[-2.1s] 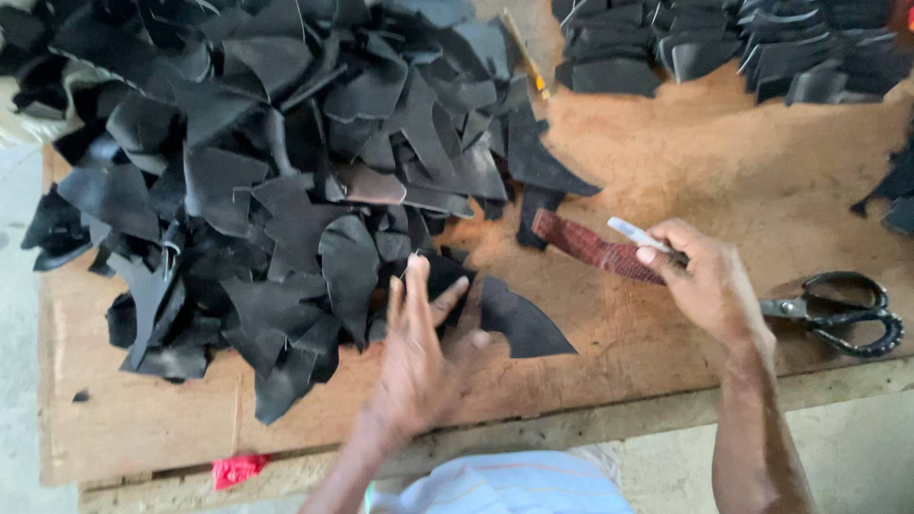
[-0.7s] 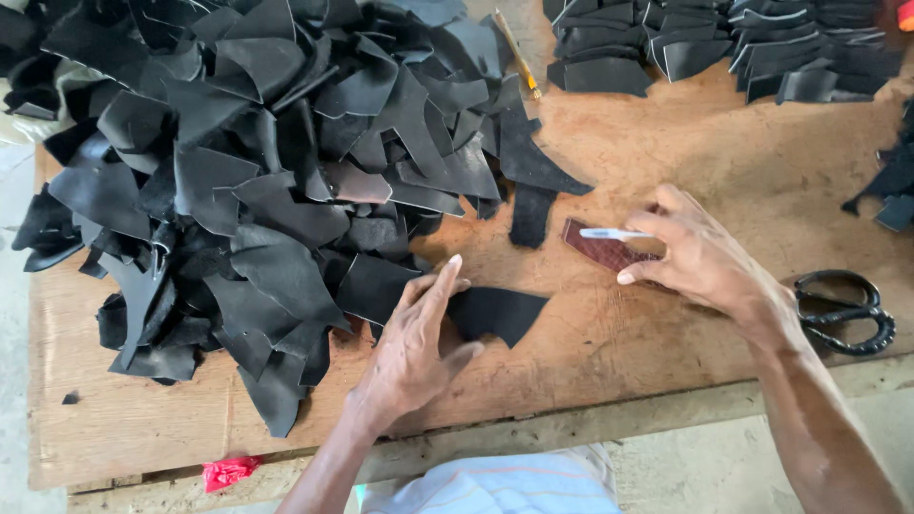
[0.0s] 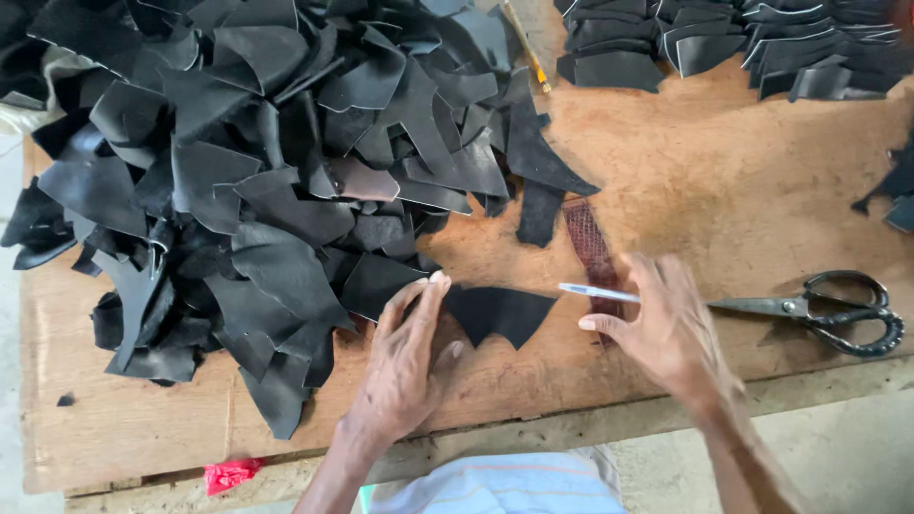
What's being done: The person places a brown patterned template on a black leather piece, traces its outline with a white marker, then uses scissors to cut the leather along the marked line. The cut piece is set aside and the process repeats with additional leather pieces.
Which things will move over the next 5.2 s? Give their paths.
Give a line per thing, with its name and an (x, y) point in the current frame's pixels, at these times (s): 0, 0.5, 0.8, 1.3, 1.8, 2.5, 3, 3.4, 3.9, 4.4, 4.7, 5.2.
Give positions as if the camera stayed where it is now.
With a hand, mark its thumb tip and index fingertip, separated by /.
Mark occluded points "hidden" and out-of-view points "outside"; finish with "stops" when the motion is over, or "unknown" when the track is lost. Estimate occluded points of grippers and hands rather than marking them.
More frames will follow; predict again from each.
brown patterned template: (593, 264) (543, 319) (534, 315) stops
white marker pen: (603, 294) (597, 344) (595, 324) (585, 312) (578, 307) (582, 307) (582, 307) (585, 308) (587, 309) (587, 309) (591, 289) (544, 272)
left hand: (455, 350)/(437, 272) (436, 334)/(412, 270) (435, 328)/(419, 269) (395, 312)/(367, 267) (391, 312)/(367, 269) (499, 385)/(489, 333) (491, 383)/(489, 336) (493, 386)/(492, 339) (496, 384)/(493, 338) (495, 382)/(490, 335) (496, 378)/(494, 326) (507, 366)/(502, 316)
right hand: (592, 327)/(628, 262) (585, 361)/(576, 306) (575, 356)/(576, 299) (575, 348)/(573, 302) (572, 347)/(570, 301) (575, 346)/(571, 301) (574, 345)/(572, 301) (575, 347)/(573, 302) (576, 345)/(574, 302) (574, 344)/(573, 300) (585, 325)/(575, 286) (546, 293)/(558, 287)

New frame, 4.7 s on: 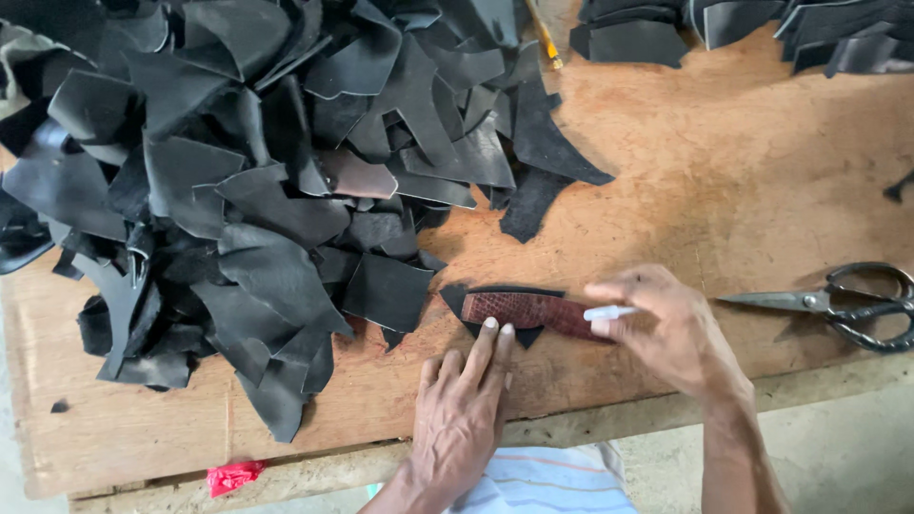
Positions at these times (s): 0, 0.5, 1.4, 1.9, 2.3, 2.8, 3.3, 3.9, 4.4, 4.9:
brown patterned template: (540, 313) (541, 313) (512, 314) (528, 315) (526, 316) (515, 319) (511, 318) (506, 318) (527, 315) (537, 312)
white marker pen: (611, 313) (548, 281) (519, 264) (486, 230) stops
pointed black leather piece: (510, 326) (499, 318) (482, 316) (481, 310) (478, 309) (485, 308) (509, 338) (509, 329) (515, 330) (520, 329)
jagged black leather piece: (283, 207) (283, 207) (283, 207) (283, 207) (283, 207) (283, 207) (284, 209) (359, 175) (480, 175) (600, 219)
left hand: (502, 383)/(500, 330) (513, 371)/(509, 320) (499, 373)/(494, 330) (502, 374)/(502, 324) (499, 378)/(502, 323) (491, 365)/(505, 324) (486, 357)/(500, 318) (487, 356)/(499, 322) (486, 349)/(502, 297) (503, 329)/(515, 291)
right hand: (596, 328)/(586, 288) (556, 297)/(569, 288) (520, 305)/(533, 279) (509, 248)/(508, 200) (547, 165)/(541, 132) (424, 237)/(420, 221) (294, 253)/(289, 195) (392, 184)/(372, 192) (509, 238)/(508, 184) (648, 247)/(646, 219)

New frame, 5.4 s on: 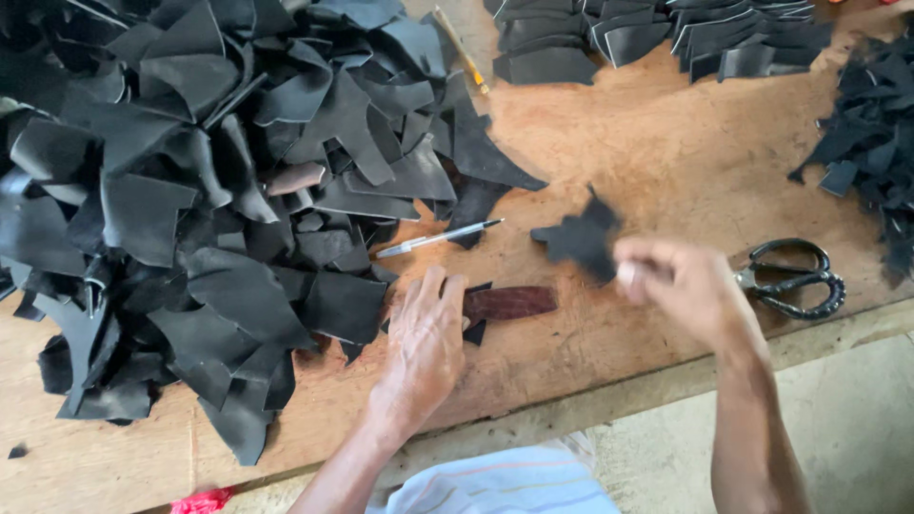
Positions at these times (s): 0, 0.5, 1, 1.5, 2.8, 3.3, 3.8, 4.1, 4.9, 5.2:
brown patterned template: (486, 304) (487, 304) (492, 309) (490, 305) (468, 311) (456, 313) (472, 309) (470, 311) (493, 307) (502, 304)
pointed black leather piece: (473, 328) (475, 330) (472, 327) (474, 327) (457, 331) (450, 336) (460, 334) (460, 334) hidden hidden
jagged black leather piece: (581, 236) (582, 256) (557, 283) (531, 284) (417, 176) (260, 180) stops
black leather strip: (368, 201) (368, 201) (368, 201) (368, 201) (368, 201) (368, 219) (406, 238) (411, 251) (388, 191) (388, 191)
left hand: (457, 320)/(463, 295) (461, 323)/(463, 293) (456, 323)/(460, 292) (461, 323)/(458, 286) (443, 342)/(445, 287) (437, 346)/(437, 291) (446, 354)/(442, 287) (447, 354)/(444, 291) (454, 351)/(453, 305) (459, 353)/(457, 314)
right hand: (631, 271)/(621, 250) (599, 255)/(601, 211) (595, 312)/(604, 270) (555, 336)/(585, 291) (476, 220)/(468, 176) (411, 238)/(387, 230) (442, 277)/(406, 211) (422, 262)/(414, 230) (230, 360)/(160, 325) (294, 347)/(259, 276)

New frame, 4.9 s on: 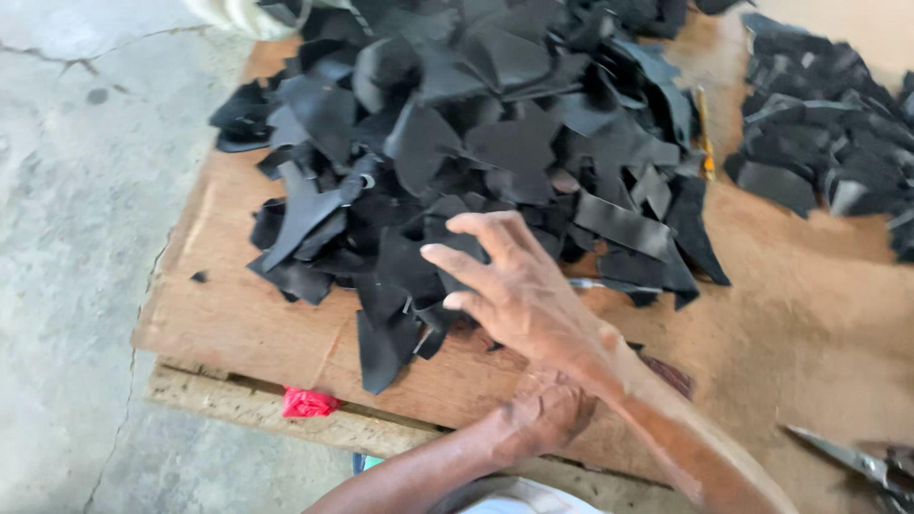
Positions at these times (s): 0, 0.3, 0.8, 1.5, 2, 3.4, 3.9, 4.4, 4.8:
brown patterned template: (657, 371) (663, 372) (622, 365) (629, 365) (637, 368) hidden hidden (666, 370) (677, 371)
pointed black leather piece: hidden hidden hidden hidden (617, 381) hidden hidden (638, 381) (649, 382)
squarish black leather piece: (506, 295) (502, 293) (511, 297) (592, 205) (640, 234) stops
small curved black leather piece: hidden hidden hidden (510, 136) (683, 92) (641, 368) (638, 372) (742, 414) (743, 412)
left hand: (592, 389)/(615, 350) (591, 393)/(608, 358) (586, 387)/(602, 344) (593, 375)/(609, 339) (589, 384)/(620, 335) (639, 350)/(618, 336) (632, 356)/(626, 342) (628, 375)/(641, 339) (639, 372)/(653, 342)
right hand: (457, 304)/(441, 249) (480, 315)/(493, 243) (459, 253)/(474, 247) (537, 149)/(561, 139) (676, 121)/(631, 125) (657, 389)/(658, 378) (631, 390)/(644, 373) (743, 429)/(755, 401) (737, 440)/(749, 406)

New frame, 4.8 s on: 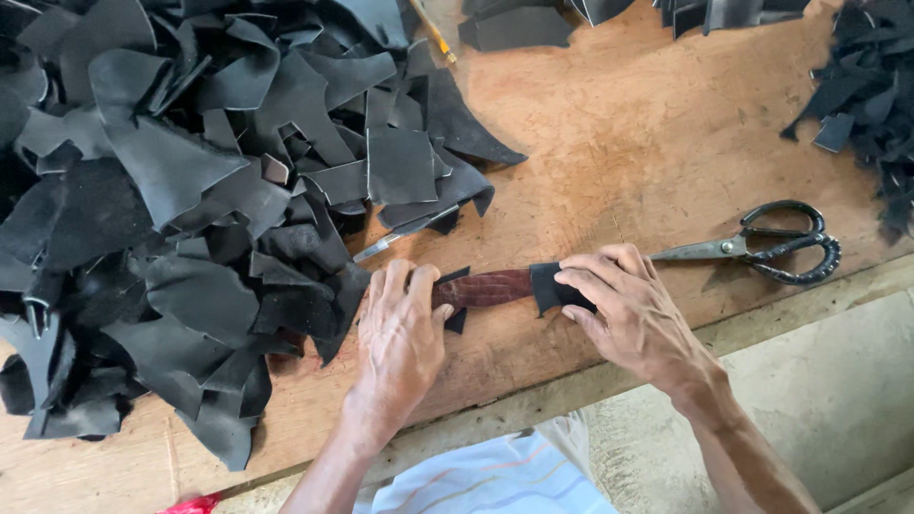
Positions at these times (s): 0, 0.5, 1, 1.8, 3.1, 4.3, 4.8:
brown patterned template: (476, 290) (476, 286) (480, 296) (466, 290) (471, 284) (444, 294) (427, 297)
pointed black leather piece: (454, 317) (457, 313) (456, 317) (451, 317) (453, 310) (432, 315) hidden
small curved black leather piece: (563, 287) (581, 300) (584, 298) (514, 305) (527, 318) (480, 229) hidden
left hand: (444, 311)/(435, 277) (445, 307)/(438, 275) (445, 311)/(445, 283) (440, 313)/(439, 271) (437, 323)/(463, 286) (416, 335)/(442, 297) (424, 347)/(443, 298)
right hand: (571, 315)/(562, 279) (558, 378)/(575, 325) (577, 340)/(577, 310) (495, 320)/(579, 265) (516, 350)/(503, 314) (516, 278)/(513, 262) (102, 205)/(67, 150)

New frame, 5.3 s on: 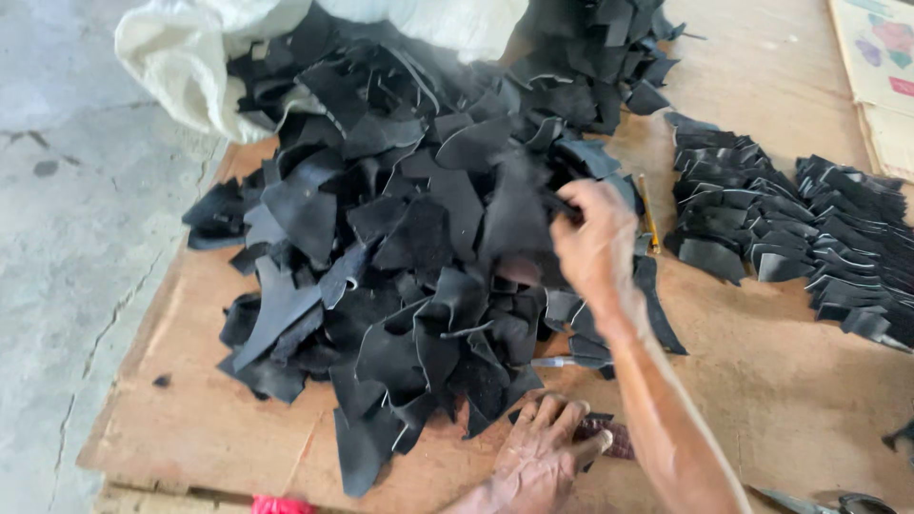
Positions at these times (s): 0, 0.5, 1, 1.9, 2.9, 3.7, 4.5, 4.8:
brown patterned template: (607, 435) (612, 438) (617, 440) (634, 441) (649, 445) (653, 451) (631, 438) (621, 436)
pointed black leather piece: hidden hidden hidden (615, 459) (628, 464) (632, 467) (624, 426) (613, 419)
large triangular black leather piece: (517, 211) hidden hidden (530, 232) stops
notched black leather piece: (443, 193) (426, 187) (571, 206) (693, 488) (680, 496) (659, 500) (639, 457) (638, 454)
left hand: (580, 462)/(606, 438) (576, 466)/(586, 454) (576, 467)/(611, 441) (593, 467)/(633, 443) (622, 449)/(631, 447) (615, 452)/(626, 444) (611, 467)/(630, 450) (616, 490)/(631, 466)
right hand: (556, 213)/(559, 190) (443, 214)/(461, 161) (587, 227)/(596, 195) (716, 472)/(701, 448) outside/(720, 490) outside/(702, 489) (686, 458)/(688, 444) (684, 459)/(687, 447)

